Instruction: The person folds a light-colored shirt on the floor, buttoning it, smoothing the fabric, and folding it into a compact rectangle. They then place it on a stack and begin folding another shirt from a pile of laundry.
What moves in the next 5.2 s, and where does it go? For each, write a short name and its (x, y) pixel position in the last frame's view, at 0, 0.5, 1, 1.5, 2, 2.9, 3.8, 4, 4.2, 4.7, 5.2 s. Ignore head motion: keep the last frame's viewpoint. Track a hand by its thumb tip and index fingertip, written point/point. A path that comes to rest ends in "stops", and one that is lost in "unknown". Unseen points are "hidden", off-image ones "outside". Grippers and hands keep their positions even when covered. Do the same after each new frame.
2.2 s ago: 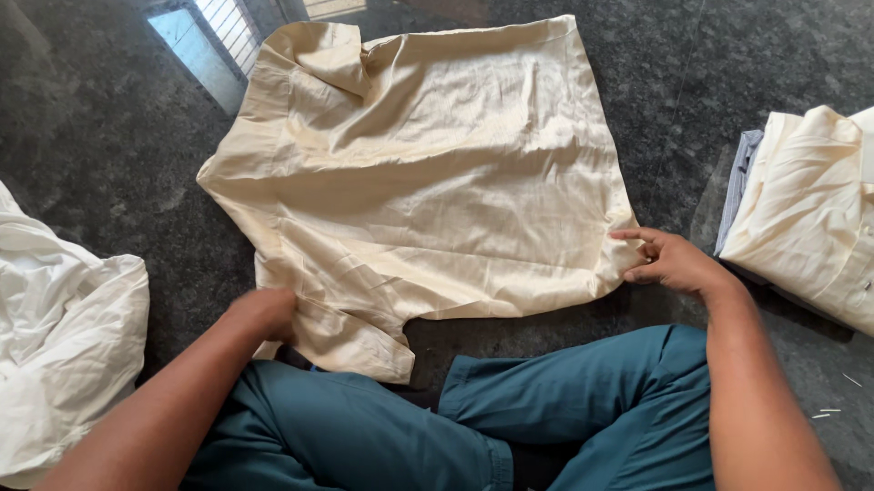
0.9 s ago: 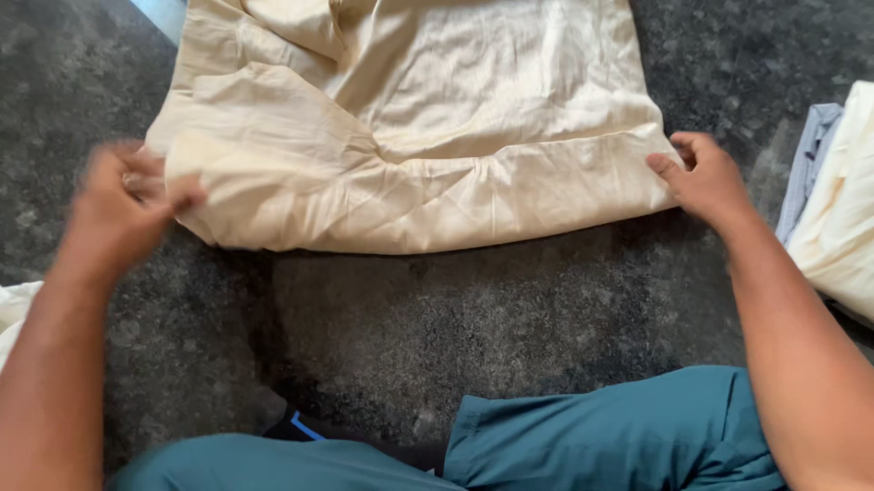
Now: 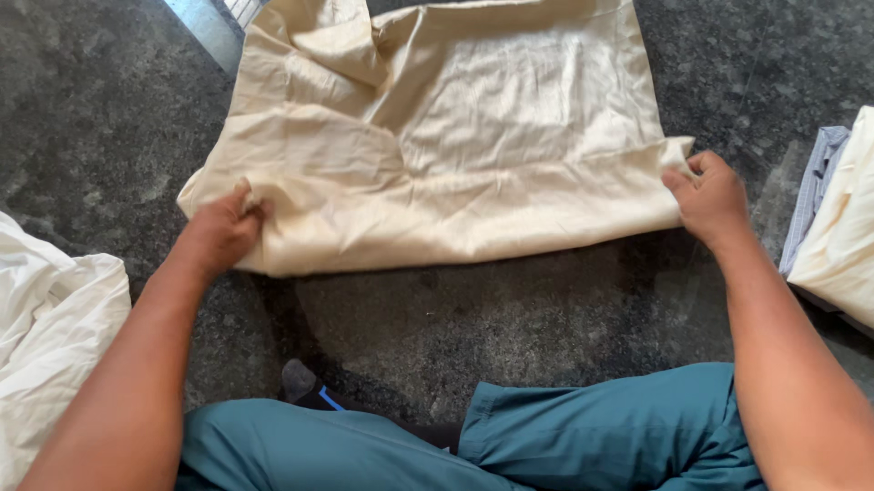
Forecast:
cream short-sleeved shirt: (440, 139) (444, 141) (443, 149) (432, 137) (444, 142) (462, 150) (457, 149) (458, 147) (462, 150) (455, 152) (450, 155)
left hand: (272, 197)/(253, 187) (280, 215)/(273, 199) (307, 257)/(280, 201) (456, 245)/(447, 195) (465, 258)/(450, 198) (273, 278)/(260, 268) (267, 289)/(269, 273) (265, 254)/(263, 254) (237, 295)/(241, 292) (224, 203)/(217, 198) (272, 231)/(271, 214)
right hand: (664, 176)/(680, 174) (656, 203)/(671, 188) (656, 195)/(690, 173) (457, 235)/(451, 192) (662, 174)/(718, 136) (534, 227)/(550, 176) (536, 226)/(550, 175) (537, 225)/(551, 175) (537, 224)/(552, 174) (406, 303)/(392, 247) (407, 304)/(392, 246)

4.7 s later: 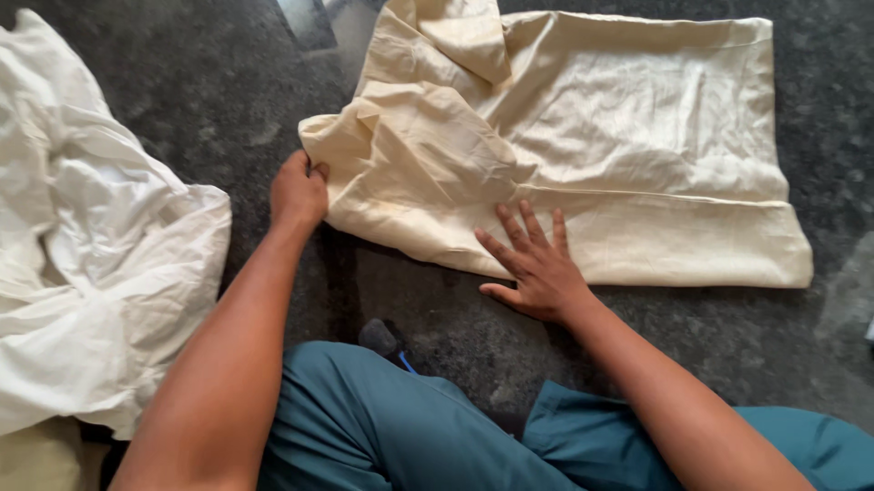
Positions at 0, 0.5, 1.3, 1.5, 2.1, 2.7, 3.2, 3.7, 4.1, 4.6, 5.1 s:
cream short-sleeved shirt: (560, 153) (555, 155) (561, 146) (567, 141) (566, 147) (542, 136) (534, 140) (535, 140) (534, 142) (538, 137) (534, 154)
left hand: (326, 163)/(318, 157) (368, 198)/(366, 181) (377, 190)/(356, 188) (379, 182)/(376, 161) (373, 174)/(378, 162) (436, 252)/(433, 190) (420, 229)/(418, 187) (420, 229)/(392, 150) (328, 157)/(316, 130) (449, 230)/(444, 165) (479, 276)/(460, 203)
right hand: (479, 292)/(476, 235) (480, 293)/(477, 234) (494, 132)/(509, 135) (461, 128)/(478, 134) (501, 122)/(515, 106) (489, 105)/(494, 88) (483, 238)/(463, 208) (434, 247)/(410, 186) (434, 250)/(415, 189) (671, 241)/(700, 191) (667, 278)/(699, 218)

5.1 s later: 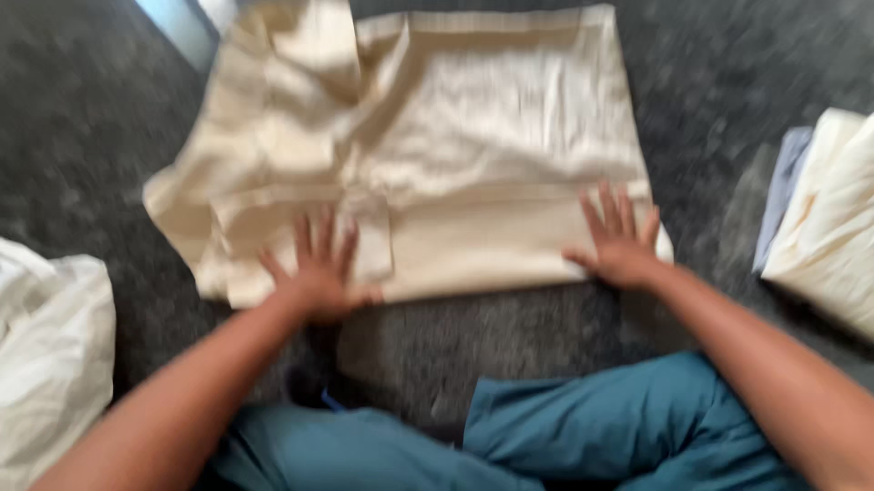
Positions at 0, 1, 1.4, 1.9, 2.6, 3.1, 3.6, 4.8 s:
cream short-sleeved shirt: (417, 161) (476, 201) (474, 197) (477, 184) (478, 229) (478, 248) (468, 240) (444, 216)
left hand: (384, 295)/(352, 223) (335, 80)/(315, 54) (336, 90)/(301, 71) (289, 15)/(283, 16) (295, 197)/(270, 183) (301, 250)/(251, 244) (273, 155)/(254, 138) (254, 170)/(236, 138)
right hand: (569, 256)/(587, 194) (628, 84)/(633, 49) (684, 103)/(682, 100) (732, 97)/(726, 96) (714, 224)/(699, 216) (719, 246)/(694, 232) (696, 162)/(706, 175) (681, 158)/(678, 152)

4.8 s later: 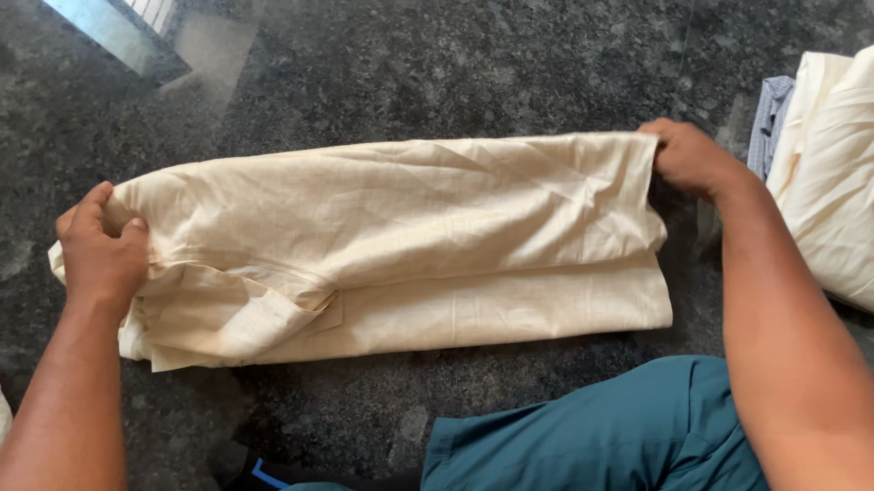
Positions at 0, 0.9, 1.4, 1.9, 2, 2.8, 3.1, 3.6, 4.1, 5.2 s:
cream short-sleeved shirt: (376, 248) (374, 249) (384, 236) (388, 245) (393, 243) (375, 274) (379, 275) (378, 266) (352, 251) (360, 250)
left hand: (138, 222)/(106, 186) (181, 196)/(111, 158) (409, 245)/(379, 174) (359, 199)/(341, 165) (285, 222)/(272, 197) (173, 309)/(178, 303) (128, 251)/(111, 229) (246, 246)/(212, 197) (259, 268)/(197, 222) (318, 270)/(349, 223)
right hand: (630, 155)/(627, 147) (650, 169)/(655, 160) (498, 195)/(521, 143) (537, 202)/(565, 150) (533, 204)/(563, 152) (306, 381)/(293, 371) (317, 222)/(328, 192) (240, 329)/(242, 249) (613, 231)/(669, 205) (607, 228)/(588, 217)

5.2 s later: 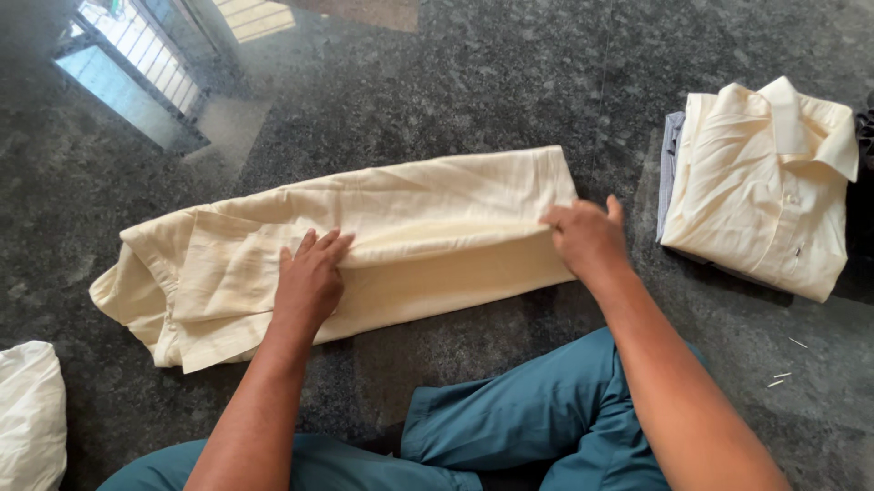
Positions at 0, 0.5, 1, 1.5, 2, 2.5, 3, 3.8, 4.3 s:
cream short-sleeved shirt: (358, 252) (346, 258) (367, 251) (368, 256) (412, 254) (422, 258) (406, 255) (401, 260) (395, 255)
left hand: (325, 269)/(349, 233) (394, 301)/(393, 246) (349, 279)/(368, 245) (463, 251)/(457, 205) (504, 193)/(505, 176) (523, 188)/(560, 176) (387, 215)/(370, 205) (439, 250)/(412, 209) (452, 266)/(424, 222)
right hand: (556, 227)/(541, 220) (542, 224)/(559, 199) (572, 201)/(582, 187) (551, 199)/(576, 189) (554, 203)/(588, 149) (574, 217)/(560, 191) (578, 184)/(591, 188) (573, 184)/(594, 153) (575, 199)/(581, 200)

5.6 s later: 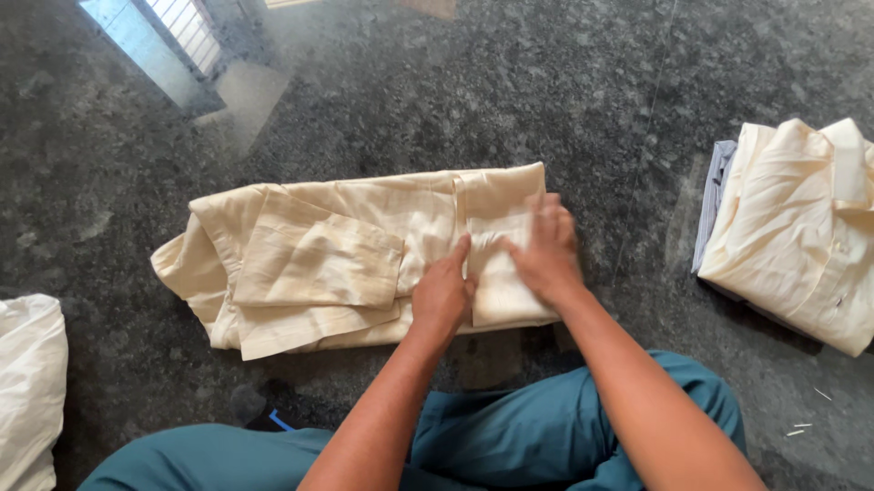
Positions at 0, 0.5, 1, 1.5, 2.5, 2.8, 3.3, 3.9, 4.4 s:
cream short-sleeved shirt: (376, 259) (356, 261) (325, 254) (291, 263) (420, 256) (418, 259) (428, 262) (432, 267) (439, 265)
left hand: (473, 275)/(464, 231) (497, 235)/(476, 226) (319, 207)/(322, 202) (218, 262)/(176, 263) (296, 231)/(299, 228) (376, 312)/(341, 267) (335, 385)/(336, 356) (388, 331)/(379, 312) (363, 349)/(379, 322)
right hand: (508, 239)/(538, 196) (503, 257)/(507, 233) (328, 296)/(334, 282) (345, 351)/(353, 349) (487, 212)/(489, 201) (483, 273)/(500, 238) (499, 309)/(533, 271) (416, 377)/(435, 358) (418, 369)/(418, 357)

